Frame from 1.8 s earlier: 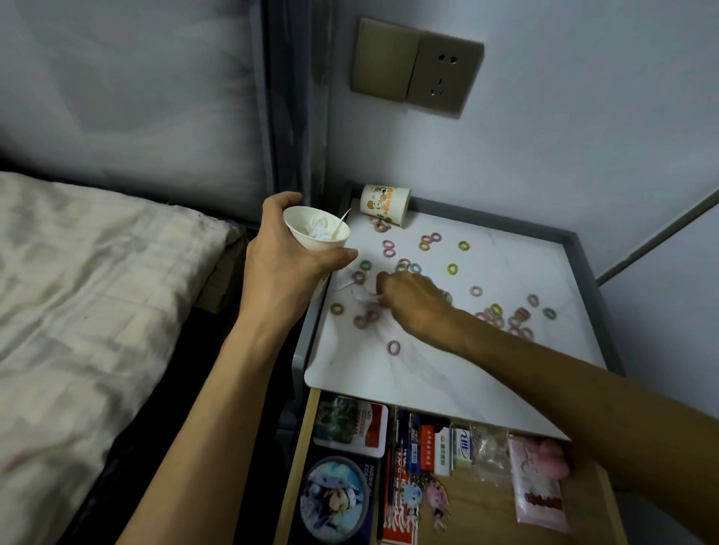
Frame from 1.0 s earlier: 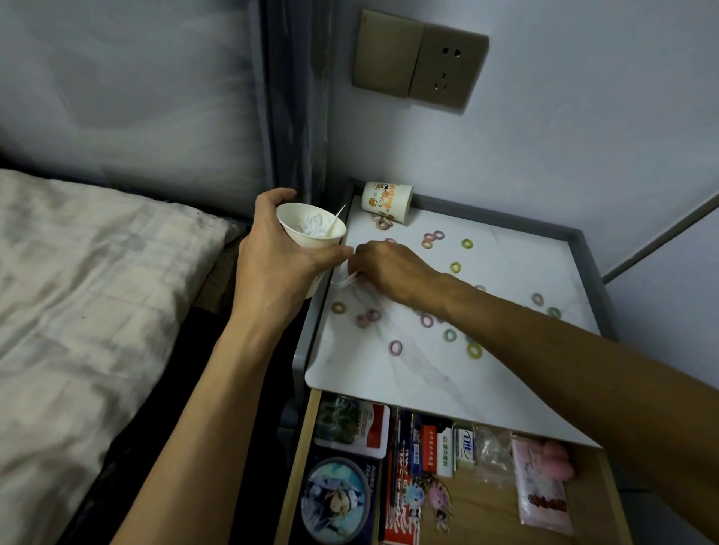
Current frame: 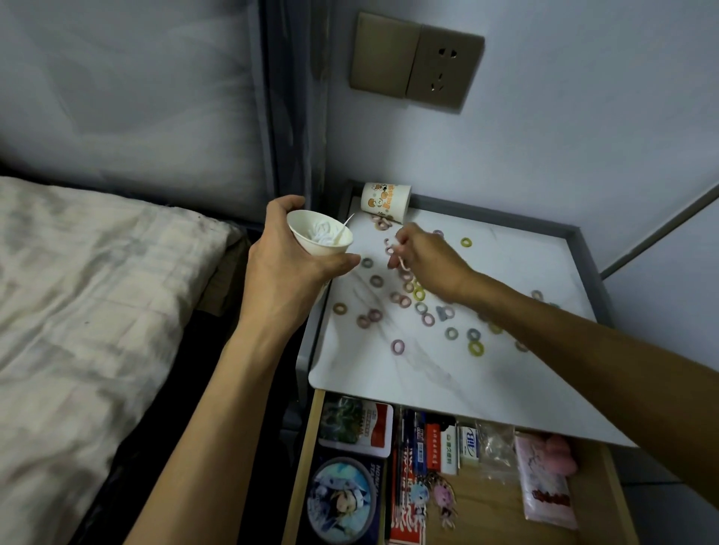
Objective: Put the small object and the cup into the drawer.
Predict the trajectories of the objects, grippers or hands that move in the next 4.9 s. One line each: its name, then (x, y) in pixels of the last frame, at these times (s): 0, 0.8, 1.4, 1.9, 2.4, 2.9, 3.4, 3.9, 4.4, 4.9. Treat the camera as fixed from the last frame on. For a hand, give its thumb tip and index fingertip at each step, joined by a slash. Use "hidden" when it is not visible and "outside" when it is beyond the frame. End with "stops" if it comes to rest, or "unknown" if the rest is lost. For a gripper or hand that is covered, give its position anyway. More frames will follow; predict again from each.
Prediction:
paper cup of white floss picks: (320, 234) (364, 250) (428, 289) (568, 421) (548, 537) outside outside stops
paper cup with orange print: (385, 201) (385, 201) (385, 201) (385, 201) (385, 201) (385, 201) (385, 201) (385, 201) (381, 194) (442, 300)
left hand: (358, 254)/(305, 196) (394, 282)/(354, 204) (460, 334)/(428, 244) (628, 517)/(585, 369) (570, 526)/(549, 520) outside/(512, 543) (540, 539)/(520, 515) (429, 296)/(420, 285) (379, 264)/(368, 253) (461, 360)/(440, 262)
right hand: (397, 246)/(397, 250) (379, 224)/(378, 218) (451, 277)/(455, 270) (619, 407)/(580, 421) (567, 515)/(559, 519) (578, 487)/(582, 511) (555, 491)/(543, 482) (478, 322)/(471, 319) (388, 194)/(386, 195) (470, 313)/(462, 314)

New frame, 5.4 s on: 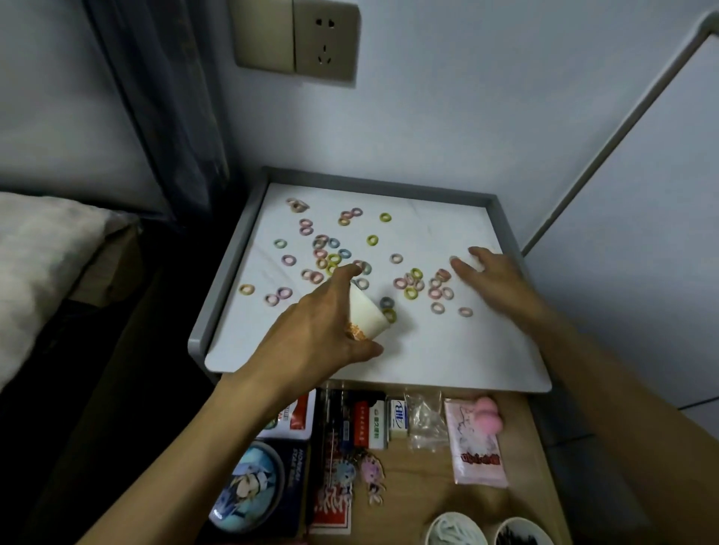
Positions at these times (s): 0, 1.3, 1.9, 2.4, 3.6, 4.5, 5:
paper cup with orange print: (364, 315) (382, 323) (372, 311) (372, 310) (371, 310) (369, 320) (324, 291)
left hand: (384, 346)/(362, 263) (408, 358)/(388, 283) (407, 344)/(373, 277) (404, 342)/(372, 276) (402, 342)/(368, 272) (403, 345)/(371, 278) (354, 321)/(316, 255)
right hand: (454, 263)/(465, 255) (384, 317)/(371, 301) (449, 295)/(459, 283) (435, 300)/(433, 296) (414, 299)/(403, 278) (373, 314)/(354, 290) (375, 320)/(377, 298)

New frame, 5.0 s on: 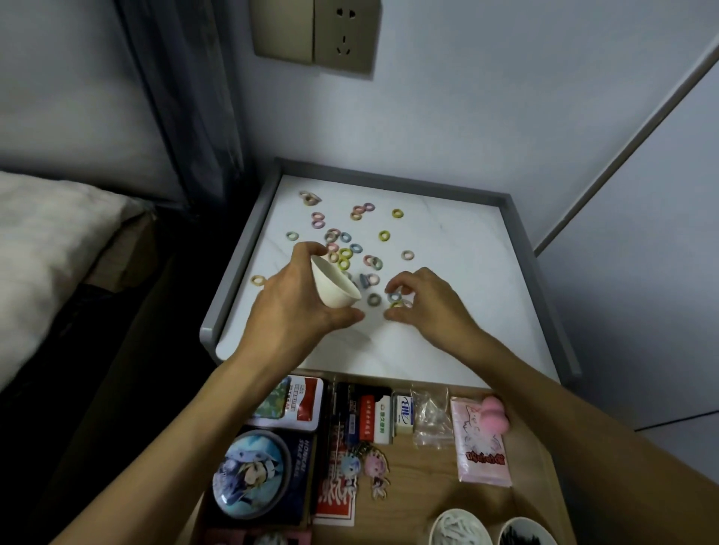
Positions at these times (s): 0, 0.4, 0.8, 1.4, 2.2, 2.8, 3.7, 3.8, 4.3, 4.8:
paper cup with orange print: (335, 283) (326, 291) (296, 269) (251, 240) (270, 240) (257, 232) (270, 239) (271, 237) (259, 231) (268, 234)
yellow and blue hair ties: (397, 300) (388, 282) hidden hidden hidden hidden hidden hidden hidden hidden
bunch of pink and blue hair ties: (371, 271) (371, 271) (371, 271) (371, 271) (371, 271) (371, 271) (371, 271) (371, 271) (371, 260) (368, 249)
left hand: (365, 314)/(329, 247) (353, 329)/(319, 252) (327, 309)/(288, 224) (288, 267)/(233, 194) (309, 260)/(264, 199) (295, 257)/(242, 189) (308, 260)/(262, 196) (311, 260)/(264, 195) (296, 259)/(244, 191) (305, 261)/(255, 194)
right hand: (385, 315)/(387, 293) (378, 292)/(377, 286) (328, 244)/(312, 227) (339, 210)/(347, 206) (270, 237)/(251, 222) (347, 242)/(364, 233) (271, 231)/(256, 223) (270, 232)/(250, 221) (355, 282)/(359, 262) (366, 252)/(356, 251)

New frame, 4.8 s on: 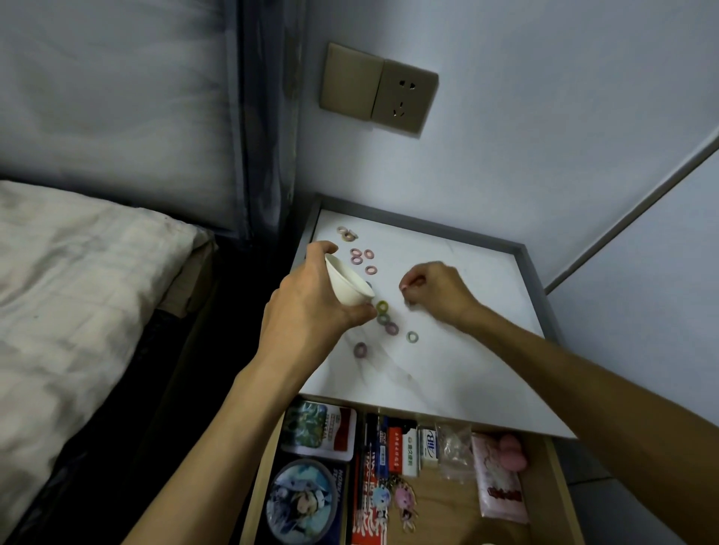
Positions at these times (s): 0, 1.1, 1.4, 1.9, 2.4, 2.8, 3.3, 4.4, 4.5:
paper cup with orange print: (348, 282) (343, 272) (344, 274) (347, 278) (358, 284) (341, 267) (326, 258) (340, 258) (334, 256)
bunch of multicolored hair ties: (385, 318) (385, 312) (398, 308) (404, 325) (385, 266) hidden hidden hidden hidden
left hand: (381, 309)/(338, 245) (376, 299)/(329, 232) (376, 302)/(330, 236) (379, 308)/(333, 241) (392, 314)/(350, 245) (374, 293)/(332, 232) (357, 282)/(311, 220) (373, 283)/(324, 220) (372, 280)/(319, 218)
right hand: (409, 294)/(401, 293) (379, 329)/(377, 314) (393, 318)/(387, 316) (398, 333)/(392, 331) (381, 264)/(374, 259) (365, 230)/(352, 225) (344, 243)/(352, 226) (361, 224)/(349, 216) (371, 233)/(366, 228)

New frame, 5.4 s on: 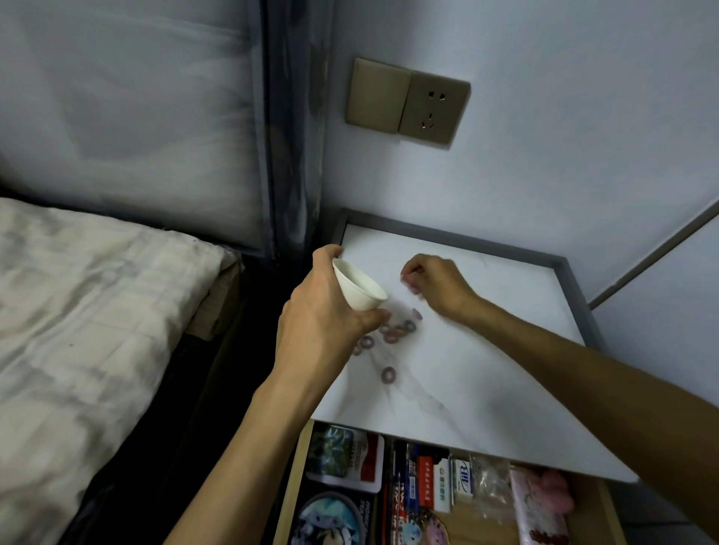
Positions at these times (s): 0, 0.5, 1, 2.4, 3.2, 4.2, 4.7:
paper cup with orange print: (358, 287) (369, 285) (356, 279) (294, 264) (329, 274) (323, 264) (332, 269)
green and purple hair ties: hidden hidden hidden (365, 292) (370, 240) hidden hidden
bunch of pink hair ties: hidden hidden hidden (379, 328) (379, 328) (374, 329) (400, 324)
left hand: (393, 312)/(342, 245) (403, 312)/(354, 246) (392, 307)/(339, 241) (336, 283)/(276, 228) (366, 300)/(314, 236) (365, 285)/(307, 226) (372, 293)/(317, 232)
right hand: (412, 278)/(406, 281) (385, 262)/(367, 254) (384, 337)/(393, 325) (359, 312)/(359, 281) (373, 237)/(369, 229) (358, 346)/(364, 324) (400, 324)/(394, 321)

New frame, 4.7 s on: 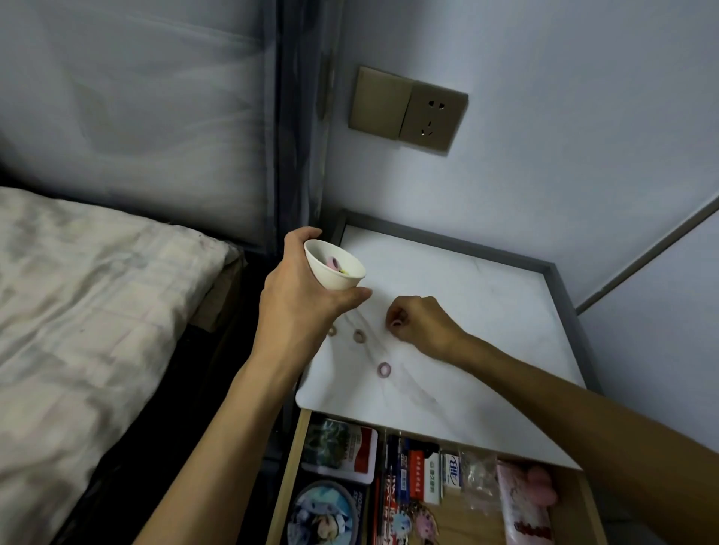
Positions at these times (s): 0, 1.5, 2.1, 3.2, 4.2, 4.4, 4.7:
paper cup with orange print: (335, 265) (304, 252) (320, 258) (353, 281) (510, 534) outside outside
pink hair tie: (384, 370) hidden (387, 345) (396, 301) hidden hidden hidden
left hand: (372, 289)/(321, 230) (346, 274)/(291, 228) (357, 279)/(306, 233) (393, 321)/(354, 255) outside/(517, 499) outside/(521, 541) outside
right hand: (396, 322)/(390, 319) (347, 360)/(319, 326) (386, 351)/(378, 349) (400, 291)/(398, 287) (520, 536)/(514, 529) outside outside

